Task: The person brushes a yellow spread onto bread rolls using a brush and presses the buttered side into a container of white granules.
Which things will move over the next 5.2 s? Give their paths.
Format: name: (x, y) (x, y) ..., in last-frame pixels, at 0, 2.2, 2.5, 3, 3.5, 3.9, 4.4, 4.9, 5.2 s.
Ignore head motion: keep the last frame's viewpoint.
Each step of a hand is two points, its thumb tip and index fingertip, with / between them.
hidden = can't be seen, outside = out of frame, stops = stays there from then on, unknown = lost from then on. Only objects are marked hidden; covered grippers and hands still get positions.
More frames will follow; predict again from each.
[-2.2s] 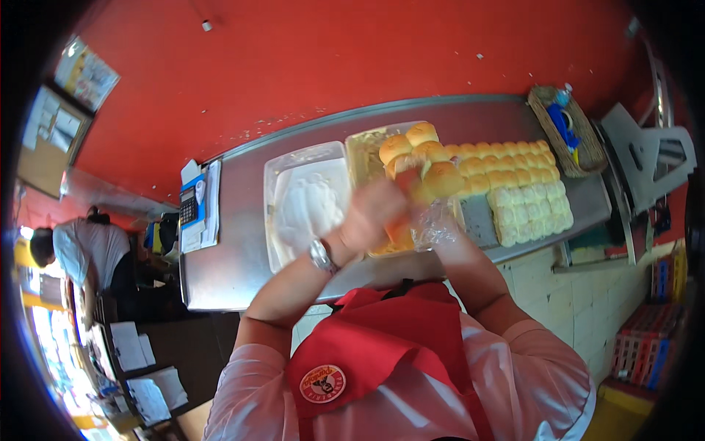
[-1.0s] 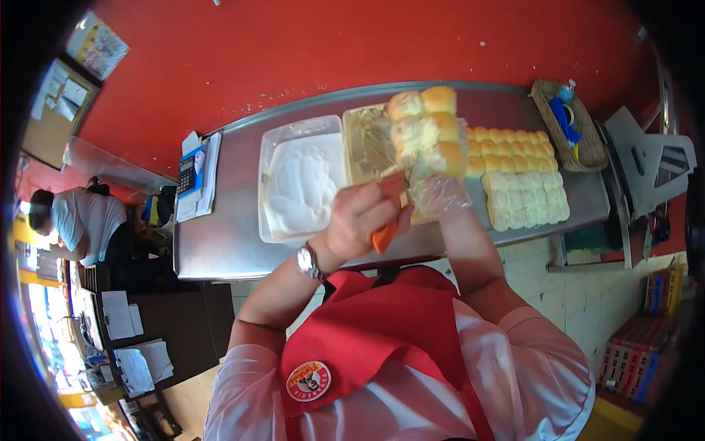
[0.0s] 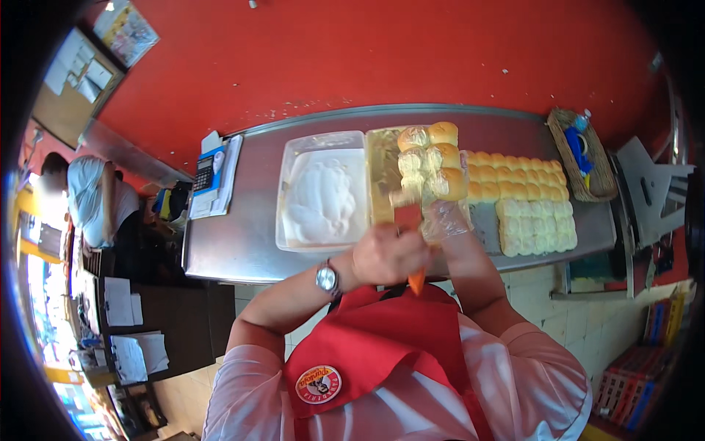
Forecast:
orange-handled pastry brush: (410, 234) (276, 161) (259, 151) (259, 131) (312, 176) (244, 119) (265, 124) (295, 156) (354, 217)
block of six bread rolls: (430, 162) (382, 128) (377, 131) (373, 152) (378, 148) (356, 163) (358, 165) (372, 156) (374, 145)
left hand: (419, 247)/(419, 244) (245, 158)/(256, 166) (236, 144)/(245, 156) (247, 112)/(251, 130) (311, 172)/(302, 185) (245, 100)/(244, 116) (266, 106)/(266, 117) (283, 149)/(283, 153) (353, 223)/(346, 233)
right hand: (468, 154)/(443, 134) (375, 120)/(365, 106) (396, 112)/(365, 102) (388, 123)/(356, 112) (389, 129)/(361, 116) (378, 131)/(337, 133) (375, 131)/(340, 130) (393, 125)/(356, 122) (392, 128)/(367, 110)

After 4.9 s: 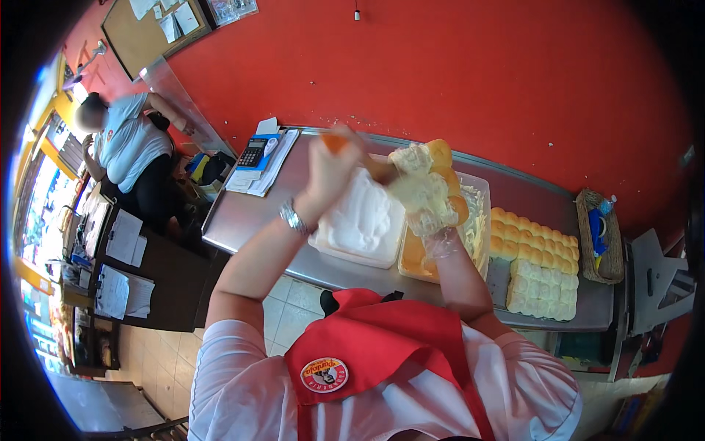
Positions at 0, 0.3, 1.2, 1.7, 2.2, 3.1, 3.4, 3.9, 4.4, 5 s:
orange-handled pastry brush: (369, 163) (406, 229) (356, 108) (418, 259) (353, 149) (425, 213) (406, 174) (431, 197) (433, 225) (471, 242)
block of six bread rolls: (430, 185) (434, 177) (414, 181) (433, 181) (433, 190) (435, 183) (440, 197) (539, 224) (538, 250) (476, 210)
left hand: (361, 153)/(360, 157) (404, 235)/(394, 241) (354, 86)/(352, 104) (417, 265)/(411, 269) (322, 125)/(331, 139) (420, 200)/(421, 201) (412, 164)/(406, 169) (439, 185)/(429, 187) (439, 237)/(437, 228) (471, 257)/(466, 256)
right hand: (454, 165)/(425, 153) (452, 167)/(436, 146) (440, 158)/(412, 150) (452, 150)/(430, 146) (452, 180)/(421, 163) (453, 173)/(440, 171) (455, 182)/(447, 183) (545, 209)/(543, 207) (544, 233)/(543, 234) (510, 214)/(486, 191)

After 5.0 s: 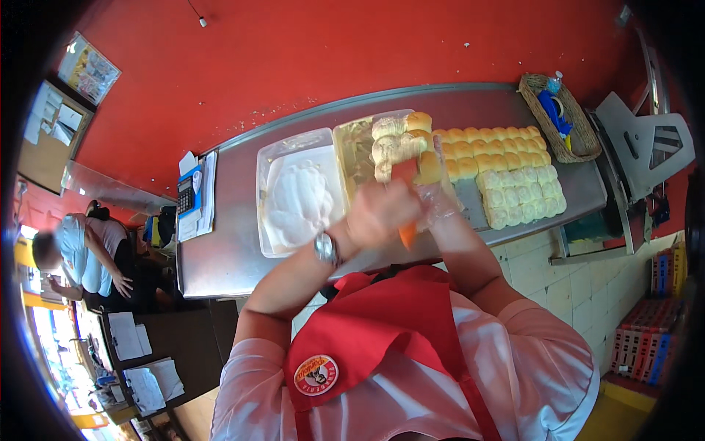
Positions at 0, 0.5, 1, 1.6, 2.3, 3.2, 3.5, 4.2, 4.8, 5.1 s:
orange-handled pastry brush: (404, 190) (341, 102) (313, 95) (396, 185) (334, 106) (278, 93) (353, 177) (286, 133) (343, 169) (279, 118)
block of six bread rolls: (404, 148) (377, 157) (374, 145) (377, 126) (367, 150) (345, 160) (342, 146) (337, 162) (340, 159) (342, 155)
left hand: (412, 205)/(405, 208) (337, 89)/(333, 103) (310, 75)/(311, 92) (393, 151)/(386, 134) (350, 109)/(339, 116) (257, 60)/(257, 77) (365, 191)/(358, 189) (294, 118)/(287, 128) (354, 173)/(344, 177) (275, 106)/(279, 122)
right hand: (444, 135)/(404, 123) (400, 127)/(377, 124) (386, 115)/(355, 113) (398, 98)/(366, 105) (388, 115)/(360, 108) (363, 116)/(328, 120) (359, 113)/(335, 119) (348, 120)/(318, 122) (350, 128)/(325, 133) (353, 118)/(324, 121)

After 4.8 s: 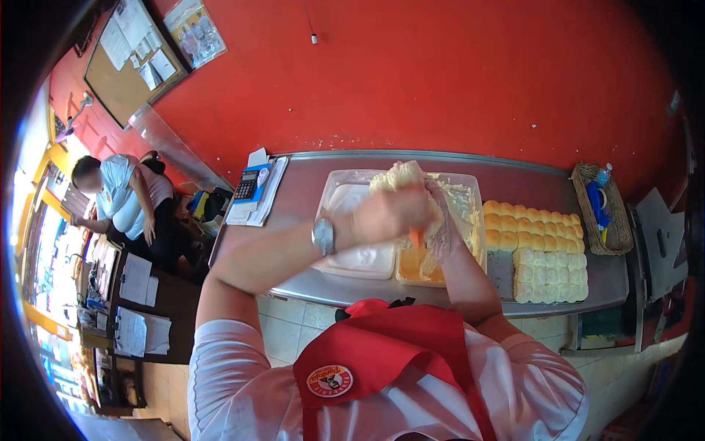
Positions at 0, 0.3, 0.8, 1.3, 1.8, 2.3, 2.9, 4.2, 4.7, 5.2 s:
orange-handled pastry brush: (412, 209) (373, 153) (408, 216) (434, 247) (416, 264) (410, 241) (419, 257) (256, 212) (234, 269) (237, 286)
block of six bread rolls: (408, 202) (410, 199) (416, 188) (423, 181) (432, 178) (422, 178) (411, 185) (350, 220) (354, 233) (362, 240)
left hand: (419, 216)/(411, 216) (374, 142)/(372, 155) (412, 217)/(407, 218) (444, 250)/(444, 252) (415, 257)/(417, 258) (409, 243)/(408, 241) (417, 272)/(423, 274) (235, 204)/(239, 210) (213, 265)/(221, 270) (214, 284)/(223, 287)
right hand: (422, 179)/(401, 176) (427, 171)/(403, 166) (439, 165)/(417, 158) (441, 159)/(433, 163) (465, 155)/(460, 167) (454, 151)/(422, 146) (433, 163)/(408, 162) (343, 214)/(344, 201) (340, 241)/(343, 226) (363, 218)/(357, 220)

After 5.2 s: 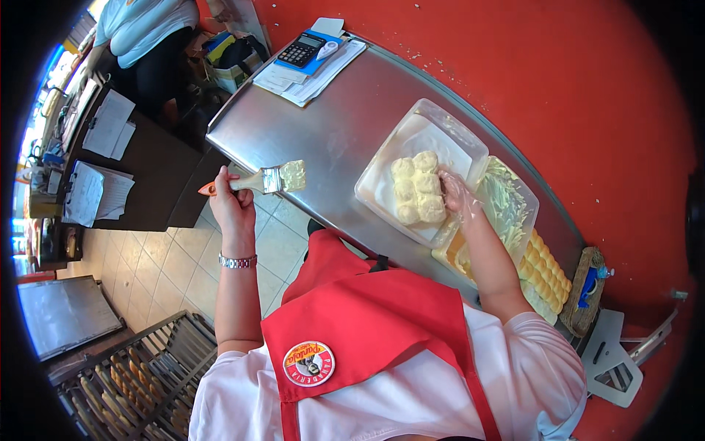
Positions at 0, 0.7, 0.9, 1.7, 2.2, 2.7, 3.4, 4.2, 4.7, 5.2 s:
orange-handled pastry brush: (253, 182) (244, 182) (252, 180) (254, 178) (248, 177) (300, 152) (413, 173) (398, 188) (420, 177) (433, 174)
block of six bread rolls: (419, 190) (428, 184) (413, 173) (431, 179) (435, 181) (530, 220) (504, 307) (508, 289) stops
left hand: (220, 169)/(232, 178) (211, 170)/(223, 180) (217, 167)/(230, 177) (217, 167)/(229, 177) (217, 165)/(222, 176) (264, 122)/(273, 141) (396, 131)/(399, 153) (380, 150)/(383, 170) (409, 136)/(408, 158) (424, 130)/(422, 152)
right hand: (434, 170)/(424, 166) (445, 166)/(430, 159) (440, 159)/(426, 153) (448, 175)/(438, 168) (458, 166)/(442, 164) (545, 236)/(540, 217) (514, 293)/(511, 287) (552, 274)/(550, 272) (477, 326)/(480, 318) (489, 313)/(492, 305)

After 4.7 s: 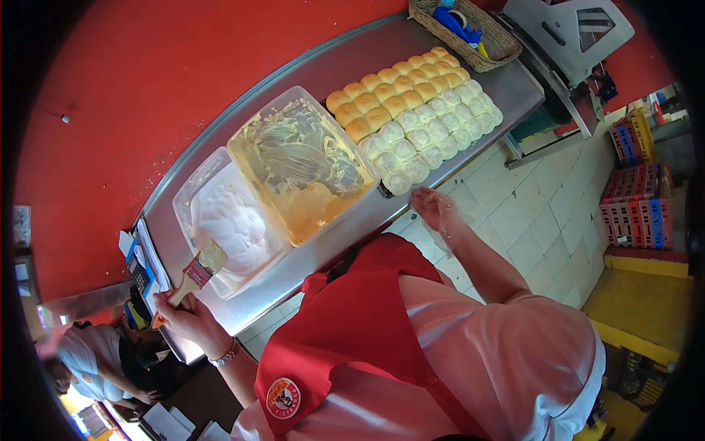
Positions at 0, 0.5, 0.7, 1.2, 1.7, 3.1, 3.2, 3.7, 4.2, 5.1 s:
orange-handled pastry brush: (189, 283) (187, 274) (187, 275) (177, 279) (170, 329) (180, 279) (184, 277) (180, 265) (262, 173) (229, 208)
block of six bread rolls: (446, 67) (446, 67) (446, 67) (446, 67) (457, 74) (454, 30) (452, 7) (433, 29) (410, 99) (285, 174)
left hand: (154, 298)/(169, 300) (150, 287)/(165, 289) (151, 288)/(165, 291) (144, 297)/(157, 299) (147, 340)/(158, 341) (159, 282)/(164, 281) (161, 282)/(166, 282) (159, 264)/(172, 269) (271, 170)/(263, 172) (226, 204)/(226, 212)
right hand: (425, 200)/(420, 189) (415, 181)/(408, 172) (415, 181)/(406, 175) (438, 64)/(435, 59) (446, 58)/(450, 53) (480, 20)/(468, 18) (487, 10)/outside (415, 14)/(379, 4) (401, 78)/(400, 76) (294, 143)/(273, 149)

